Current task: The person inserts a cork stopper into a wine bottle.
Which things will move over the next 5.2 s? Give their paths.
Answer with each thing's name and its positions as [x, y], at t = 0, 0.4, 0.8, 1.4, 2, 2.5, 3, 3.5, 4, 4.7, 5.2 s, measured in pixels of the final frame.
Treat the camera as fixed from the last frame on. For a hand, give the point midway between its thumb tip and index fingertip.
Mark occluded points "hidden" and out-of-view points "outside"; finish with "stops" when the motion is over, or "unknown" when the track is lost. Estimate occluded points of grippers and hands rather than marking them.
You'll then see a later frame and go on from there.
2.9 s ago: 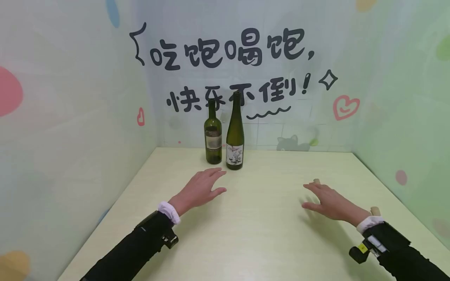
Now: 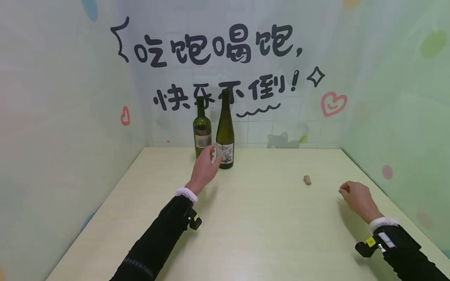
tall green wine bottle with white label: [225, 135] [225, 135] [225, 135] [225, 135] [225, 135] [227, 134] [227, 135] [228, 138] [230, 145] [233, 155] [235, 161]
left hand: [216, 150] [214, 143] [217, 137] [220, 123] [222, 123] [225, 123] [225, 124] [227, 128] [229, 133] [233, 143] [235, 149]
right hand: [333, 188] [322, 180] [317, 176] [311, 172] [311, 174] [316, 175] [313, 175] [312, 174] [309, 174] [305, 173] [303, 173]

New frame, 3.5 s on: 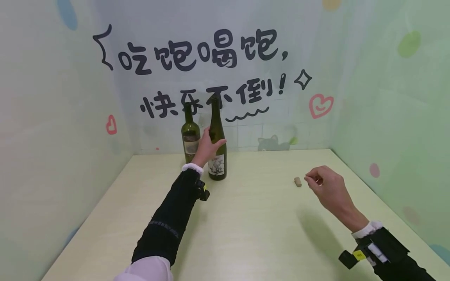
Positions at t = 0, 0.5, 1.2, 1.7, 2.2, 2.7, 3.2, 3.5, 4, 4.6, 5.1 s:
tall green wine bottle with white label: [217, 144] [219, 150] [222, 161] [224, 168] [225, 175] [227, 185] [227, 189] stops
tan cork stopper: hidden hidden hidden hidden hidden hidden hidden [275, 156] [259, 135] [238, 118] [230, 123]
left hand: [215, 133] [218, 139] [221, 148] [223, 155] [225, 164] [227, 172] [228, 176] stops
right hand: [301, 178] [298, 178] [293, 177] [292, 176] [290, 176] [286, 173] [276, 163] [267, 152] [251, 130] [230, 114] [222, 117]

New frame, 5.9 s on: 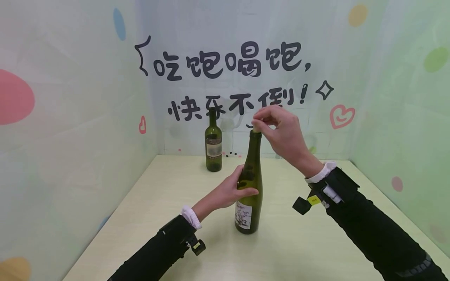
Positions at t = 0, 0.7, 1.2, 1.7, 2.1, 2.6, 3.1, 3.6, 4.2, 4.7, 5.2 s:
tall green wine bottle with white label: [250, 189] [250, 189] [250, 190] [250, 189] [250, 189] [250, 188] [252, 188] [252, 189] [248, 188] [241, 183] [232, 178]
tan cork stopper: [256, 128] [254, 129] [253, 130] [254, 129] [254, 129] [253, 129] [255, 131] [257, 130] [252, 130] [243, 127] [232, 122]
left hand: [251, 177] [251, 176] [251, 177] [251, 177] [251, 177] [250, 177] [253, 176] [254, 178] [248, 179] [240, 175] [230, 170]
right hand: [250, 123] [249, 128] [248, 130] [248, 129] [248, 129] [247, 128] [250, 130] [254, 137] [264, 165] [274, 181] [294, 187]

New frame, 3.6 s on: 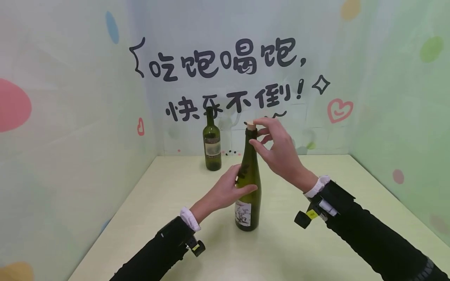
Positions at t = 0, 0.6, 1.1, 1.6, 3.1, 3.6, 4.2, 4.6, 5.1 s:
tall green wine bottle with white label: [249, 186] [245, 185] [238, 181] [229, 176] [194, 161] [187, 155] [179, 151] [177, 149] [174, 148]
tan cork stopper: [251, 126] [247, 127] [239, 124] [227, 120] [186, 110] [180, 108] [170, 105] [167, 103] [164, 103]
left hand: [251, 175] [245, 176] [237, 173] [227, 168] [192, 154] [187, 149] [177, 144] [175, 143] [172, 143]
right hand: [248, 133] [261, 162] [272, 178] [293, 183] [328, 190] [333, 188] stops

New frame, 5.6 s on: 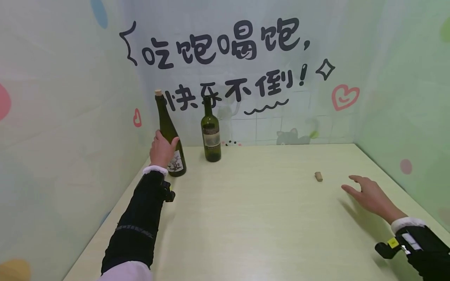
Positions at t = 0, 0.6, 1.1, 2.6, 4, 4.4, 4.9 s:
left hand: [168, 134] [174, 127] [199, 144] [221, 183] [200, 152] [199, 142] [200, 133]
right hand: [338, 180] [332, 172] [320, 167] [307, 178] [299, 173] [289, 165] [279, 155]

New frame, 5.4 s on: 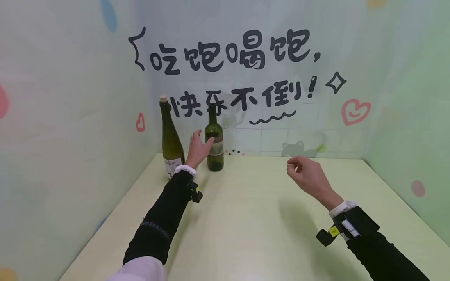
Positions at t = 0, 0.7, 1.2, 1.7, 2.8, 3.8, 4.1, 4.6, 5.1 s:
short green wine bottle with dark label: [214, 141] [216, 142] [216, 143] [218, 148] [230, 174] [253, 210] [255, 215] stops
tan cork stopper: [290, 166] [296, 166] [302, 166] [301, 164] [297, 163] [298, 155] [295, 147] [276, 143] [263, 151]
left hand: [205, 133] [212, 123] [214, 126] [216, 131] [230, 155] [254, 188] [257, 193] stops
right hand: [283, 165] [288, 165] [293, 165] [291, 164] [288, 164] [288, 155] [285, 146] [267, 142] [256, 148]

